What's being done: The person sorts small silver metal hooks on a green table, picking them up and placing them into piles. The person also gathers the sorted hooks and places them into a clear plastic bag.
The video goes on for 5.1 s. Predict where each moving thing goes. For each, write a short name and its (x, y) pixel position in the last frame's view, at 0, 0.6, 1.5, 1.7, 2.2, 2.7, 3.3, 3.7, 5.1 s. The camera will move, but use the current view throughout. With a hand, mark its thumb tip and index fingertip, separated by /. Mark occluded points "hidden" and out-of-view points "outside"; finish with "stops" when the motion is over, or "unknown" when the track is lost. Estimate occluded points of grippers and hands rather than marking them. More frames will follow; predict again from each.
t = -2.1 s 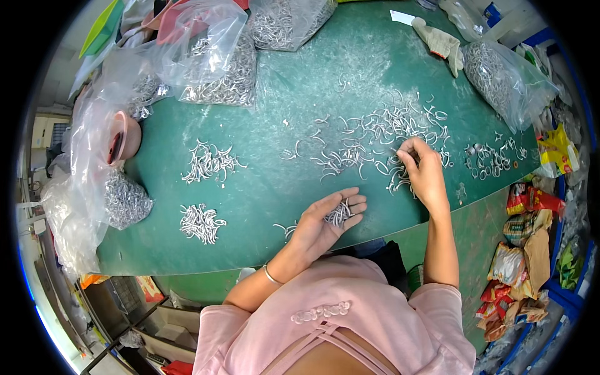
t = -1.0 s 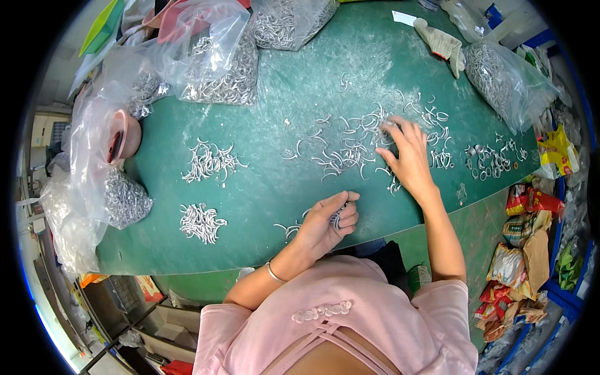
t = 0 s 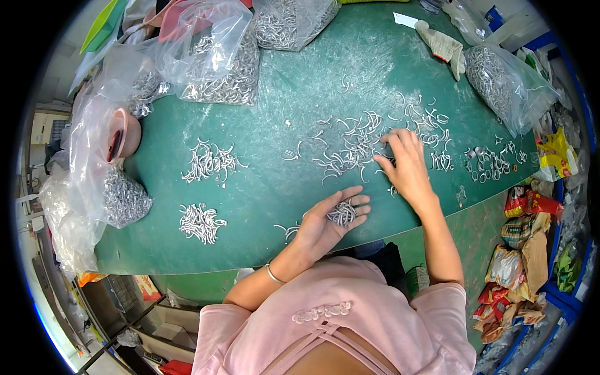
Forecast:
loose spread of silver hooks: (361, 146) (356, 151) (350, 151) (350, 151) (367, 162) (339, 154) (360, 156) stops
left hand: (338, 193)/(358, 189) (336, 196)/(354, 190) (337, 186)/(355, 181) (334, 184)/(352, 183) (331, 186)/(345, 192) (338, 193)/(352, 191) (339, 191)/(355, 189) (346, 193)/(361, 189) (350, 192)/(363, 189)
right hand: (381, 154)/(385, 145) (364, 161)/(366, 149) (376, 160)/(381, 155) (374, 156)/(378, 147) (395, 166)/(402, 141) (351, 162)/(348, 147) (413, 136)/(414, 131) (404, 135)/(406, 127) (420, 139)/(425, 136)

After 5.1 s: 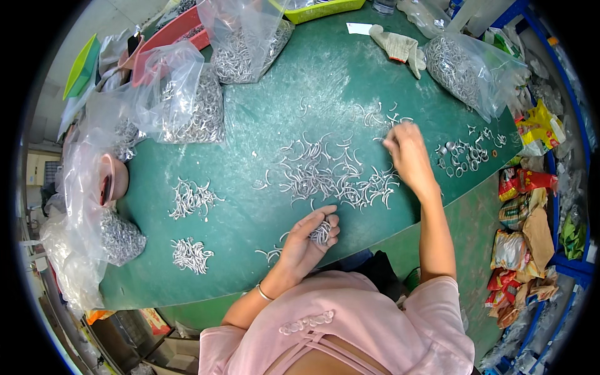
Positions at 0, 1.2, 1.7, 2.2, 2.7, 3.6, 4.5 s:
handful of silver hooks: (320, 232) (332, 230) (328, 242) (322, 242) (328, 240) (328, 236) (333, 221)
left hand: (320, 211)/(333, 206) (331, 210)/(348, 206) (334, 213)/(346, 216) (331, 215)/(344, 217) (334, 216)/(346, 215) (333, 208)/(343, 218) (330, 196)/(344, 199)
right hand: (385, 146)/(391, 142) (395, 136)/(400, 136) (370, 180)/(377, 165) (413, 147)/(409, 138) (396, 162)/(403, 157) (382, 146)/(384, 142) (365, 190)/(368, 179)

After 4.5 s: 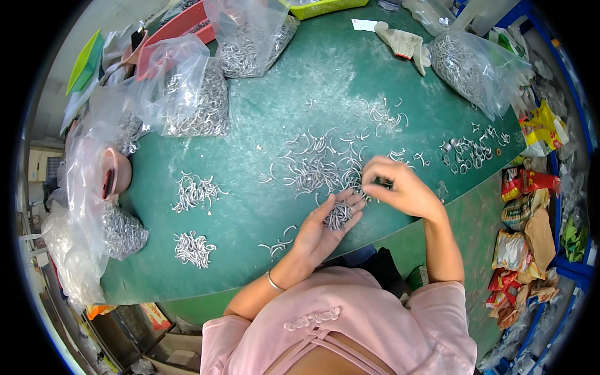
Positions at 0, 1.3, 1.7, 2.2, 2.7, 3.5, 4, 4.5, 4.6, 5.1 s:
handful of silver hooks: (337, 216) (329, 226) (328, 227) (331, 225) (333, 225) (336, 222) stops
left hand: (335, 191)/(349, 194) (330, 203)/(341, 209) (330, 204)/(341, 209) (332, 203)/(343, 207) (332, 202)/(345, 205) (328, 199)/(345, 204) (332, 198)/(342, 209) (331, 200)/(348, 202) stops
right hand: (370, 185)/(373, 174) (384, 154)/(387, 148) (416, 145)/(421, 142) (403, 151)/(406, 144) (391, 156)/(395, 153) (388, 160)/(384, 158) (376, 151)/(382, 146) (386, 154)/(382, 160) (387, 154)/(384, 160) (379, 174)/(379, 170)

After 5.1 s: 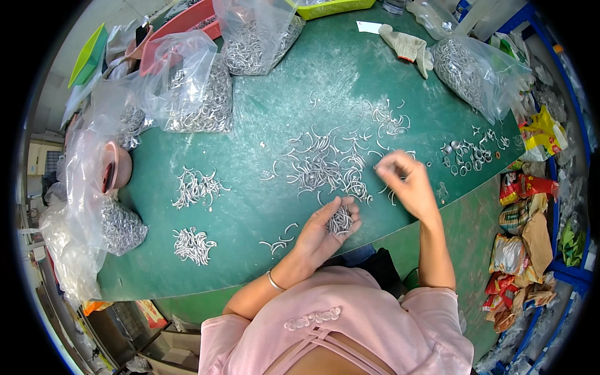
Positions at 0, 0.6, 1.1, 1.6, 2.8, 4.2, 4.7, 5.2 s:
handful of silver hooks: (339, 220) (339, 216) (329, 224) (325, 226) (344, 222) (337, 228) stops
left hand: (333, 198)/(349, 201) (333, 192)/(348, 198) (329, 197)/(334, 211) (328, 198)/(331, 213) (342, 197)/(356, 202) (336, 205)/(348, 212) stops
right hand: (381, 174)/(381, 170) (371, 185)/(371, 178) (396, 156)/(398, 150) (403, 169)/(409, 159) (387, 191)/(392, 187) (385, 189)/(391, 178) (373, 198)/(379, 189) (381, 185)/(384, 182)

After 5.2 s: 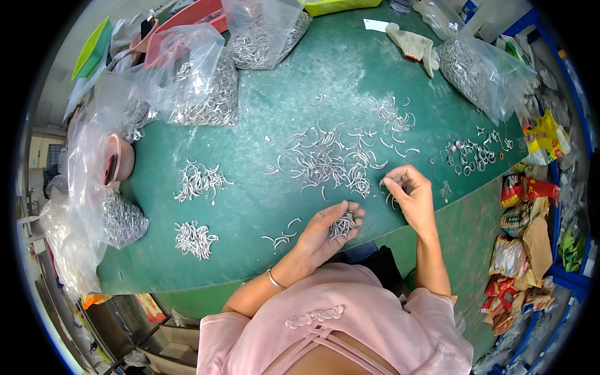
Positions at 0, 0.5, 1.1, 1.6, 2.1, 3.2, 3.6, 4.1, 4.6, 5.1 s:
handful of silver hooks: (342, 226) (334, 225) (321, 221) (297, 221) (235, 214) (258, 289) (236, 271) (235, 268) (229, 277) (243, 284)
small cluster of silver hooks: (281, 237) (281, 237) (281, 237) (281, 237) (281, 237) (281, 237) (278, 237) (276, 236) (276, 236) (216, 240)
left hand: (342, 200)/(354, 207) (329, 194)/(345, 213) (324, 194)/(330, 211) (287, 199)/(301, 206) (213, 203)/(227, 189) (246, 269)/(259, 277) (211, 264)/(229, 243) (211, 262)/(228, 242) (213, 260)/(219, 264) (228, 267)/(237, 271)
right hand: (384, 182)/(388, 179) (370, 184)/(373, 181) (274, 131)/(272, 122) (306, 174)/(295, 159) (326, 220)/(314, 208) (307, 236)/(300, 210) (294, 239)/(283, 217) (293, 236)/(283, 217) (292, 232)/(285, 220) (228, 236)/(221, 229)

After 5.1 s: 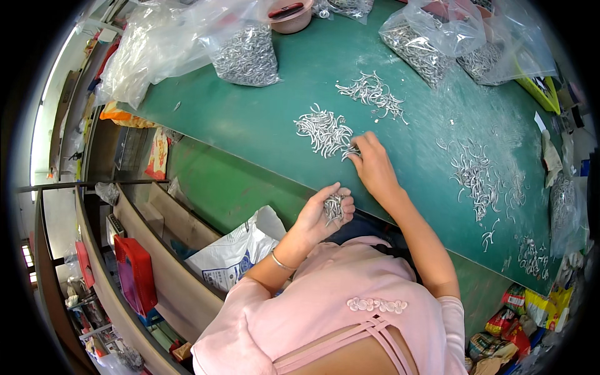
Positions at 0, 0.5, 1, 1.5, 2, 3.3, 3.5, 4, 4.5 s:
handful of silver hooks: (334, 207) (310, 118) hidden hidden hidden hidden hidden hidden hidden
left hand: (333, 182)/(342, 192) (298, 103)/(317, 106) (309, 110)/(318, 99) (378, 162)/(384, 146) (310, 145)/(303, 130) (452, 187)/(465, 180) (456, 169)/(461, 162) (454, 165)/(464, 159) (473, 196)/(476, 208)
right hand: (354, 157)/(356, 147) (381, 181)/(380, 172) (449, 212)/(450, 205) (476, 226)/(496, 216) (470, 212)/(489, 198) (489, 224)/(495, 218) (493, 209)/(500, 205) (517, 222)/(517, 213) (489, 207)/(492, 203)

